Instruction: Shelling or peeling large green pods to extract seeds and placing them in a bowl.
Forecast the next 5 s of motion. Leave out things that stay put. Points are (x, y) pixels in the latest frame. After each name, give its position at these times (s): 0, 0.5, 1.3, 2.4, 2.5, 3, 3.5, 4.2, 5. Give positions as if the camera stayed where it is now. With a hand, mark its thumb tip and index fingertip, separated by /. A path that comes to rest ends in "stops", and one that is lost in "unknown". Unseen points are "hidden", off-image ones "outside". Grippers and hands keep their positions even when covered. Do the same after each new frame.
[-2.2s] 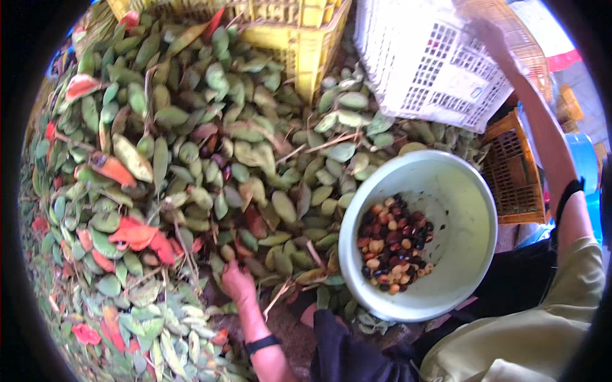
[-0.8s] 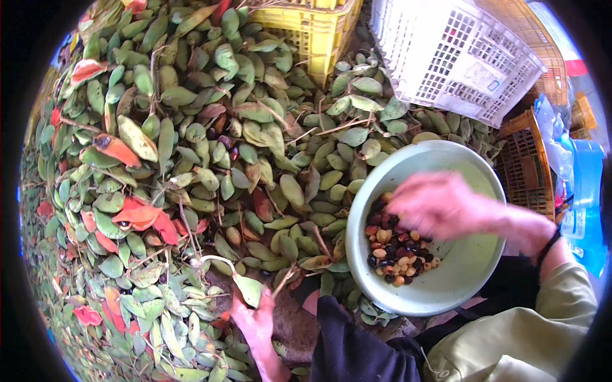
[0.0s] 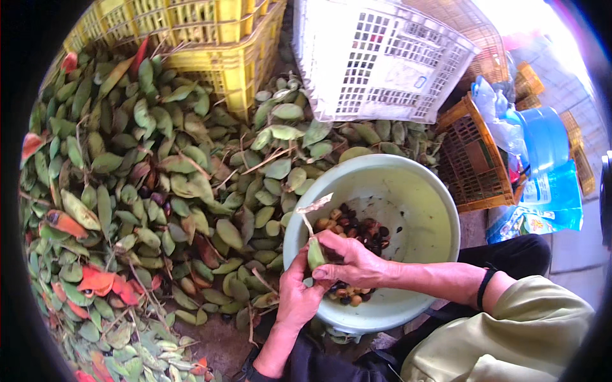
green pod with long pale stem: (315, 254) (342, 251) (238, 150) stops
small green pod: hidden hidden (253, 312) (292, 188) (288, 193) hidden hidden hidden hidden
left hand: (332, 277)/(320, 246) (350, 280)/(334, 251) (245, 319)/(238, 295) (194, 306)/(186, 302) (196, 313)/(189, 311) (253, 313)/(239, 309) (210, 284)/(204, 273) (210, 291)/(208, 287) (293, 277)/(288, 272)
right hand: (317, 276)/(309, 250) (342, 263)/(333, 243) (288, 264)/(288, 255) (287, 190)/(275, 168) (294, 201)/(284, 187) (260, 298)/(264, 297) (323, 267)/(326, 261) (259, 304)/(259, 296) (304, 268)/(295, 271)

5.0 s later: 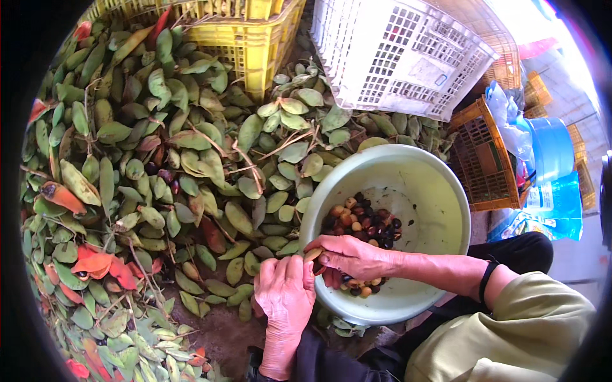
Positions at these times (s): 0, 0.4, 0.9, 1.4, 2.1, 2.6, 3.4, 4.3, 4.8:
reddish-brown pod: (315, 255) (344, 256) (350, 263) (327, 273) outside hidden hidden hidden hidden
dark round seed: hidden hidden hidden hidden hidden hidden hidden (191, 294) (334, 253)
left hand: (306, 266)/(301, 261) (338, 262)/(334, 263) (346, 272)/(343, 254) (320, 280)/(316, 264) (211, 267)/(189, 262) (187, 275)/(167, 269) (177, 269)/(171, 265) (201, 280)/(193, 274) (282, 277)/(282, 262)
right hand: (319, 256)/(308, 259) (340, 272)/(331, 261) (353, 268)/(333, 252) (330, 283)/(320, 267) outside (452, 4)/(451, 0) (449, 7)/(447, 3) (357, 164)/(342, 170) (326, 234)/(324, 249)

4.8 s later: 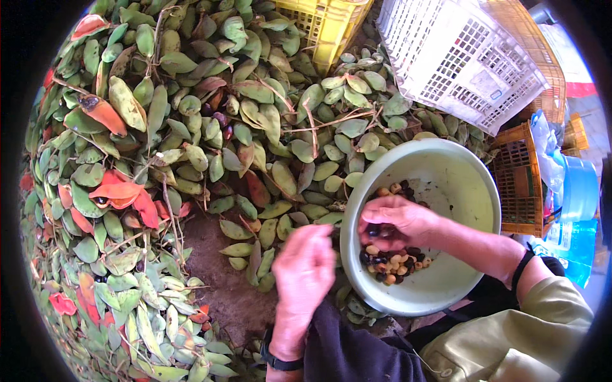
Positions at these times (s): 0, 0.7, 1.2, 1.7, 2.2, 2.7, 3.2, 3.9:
yellow-green pod: hidden hidden (248, 190) (319, 225) (358, 235) (369, 231) (377, 242) hidden
left hand: (316, 245)/(320, 230) (270, 272)/(253, 264) (260, 204)/(245, 196) (334, 258)/(303, 212) (371, 253)/(360, 215) (367, 243)/(365, 226) (377, 249)/(372, 230) (333, 245)/(331, 229)
right hand: (370, 209)/(364, 224) (484, 26)/(481, 22) (493, 41)/(489, 31) (329, 233)/(313, 229) (367, 242)/(355, 236) (379, 240)/(370, 235) (383, 254)/(383, 231) (518, 21)/(513, 16)

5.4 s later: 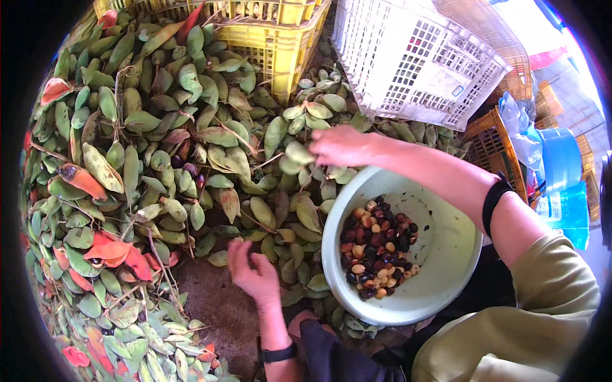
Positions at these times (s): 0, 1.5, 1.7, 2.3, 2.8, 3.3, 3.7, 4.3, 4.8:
plump green pod: hidden hidden hidden hidden (224, 172) (319, 225) (367, 234) (359, 243) (364, 245)
left hand: (259, 253)/(249, 240) (252, 253)/(243, 241) (256, 243)/(240, 233) (231, 208)/(214, 203) (220, 215)/(219, 210) (319, 229)/(318, 219) (370, 239)/(358, 219) (355, 251)/(359, 235) (366, 254)/(362, 237)
right hand: (321, 164)/(322, 155) (290, 199)/(285, 181) (293, 202)/(275, 198) (259, 174)/(267, 163) (230, 191)/(237, 185) (336, 240)/(339, 232) (381, 223)/(368, 233) (370, 249)/(367, 240) (382, 250)/(381, 241)

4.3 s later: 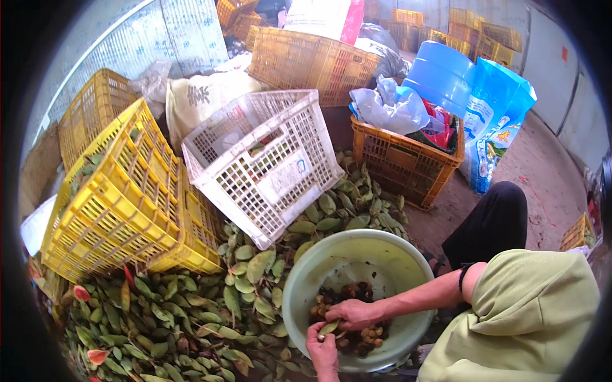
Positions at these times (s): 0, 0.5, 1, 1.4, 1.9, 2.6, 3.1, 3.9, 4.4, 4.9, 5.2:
plump green pod: (330, 328) (331, 328) (315, 332) (259, 274) hidden hidden hidden hidden hidden hidden hidden
pale green pod on long twig: hidden hidden hidden hidden hidden (274, 343) (280, 355) (278, 358) (287, 354) (291, 343) (295, 337)
left hand: (332, 334)/(325, 324) (341, 330)/(327, 324) (317, 331)/(301, 320) (301, 335)/(306, 334) (354, 332)/(344, 327) (263, 352)/(266, 338) (271, 363)/(272, 353) (280, 362)/(275, 350) (289, 363)/(273, 348) (299, 346)/(281, 341) (308, 348)/(285, 337)
right hand: (342, 325)/(333, 322) (346, 323)/(339, 319) (329, 332)/(322, 327) (273, 259)/(260, 253) (253, 263)/(239, 255) (292, 349)/(274, 342) (291, 364)/(287, 348) (289, 361)/(290, 351) (279, 340)/(290, 342) (292, 336)/(288, 334) (293, 336)/(291, 329)

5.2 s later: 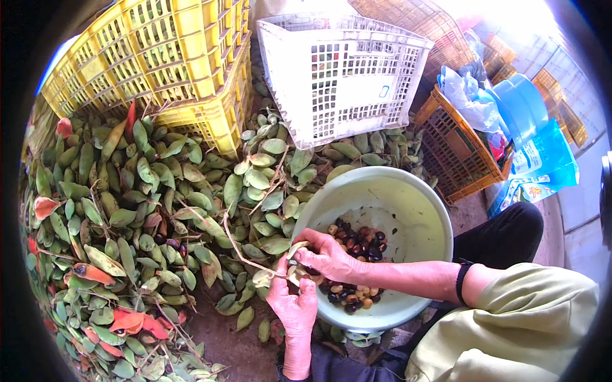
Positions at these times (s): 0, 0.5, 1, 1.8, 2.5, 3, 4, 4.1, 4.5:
pale green pod on long twig: (298, 260) (309, 265) (316, 274) (307, 268) (317, 264) (332, 264) hidden hidden hidden
tan pod with thin stem: hidden hidden hidden hidden hidden hidden (211, 260) (216, 254) (257, 282)
left hand: (308, 278)/(287, 255) (302, 273)/(291, 257) (308, 277)/(305, 262) (307, 275)/(304, 264) (331, 269)/(306, 251) (304, 263)/(302, 251) (217, 261)/(216, 261) (220, 257)/(223, 260) (252, 298)/(264, 279)
right hand: (298, 257)/(294, 248) (312, 269)/(302, 252) (347, 269)/(326, 257) (318, 279)/(298, 265) (316, 260)/(316, 254) (326, 260)/(315, 250) (364, 11)/(362, 7) (356, 29)/(352, 22) (270, 276)/(258, 268)

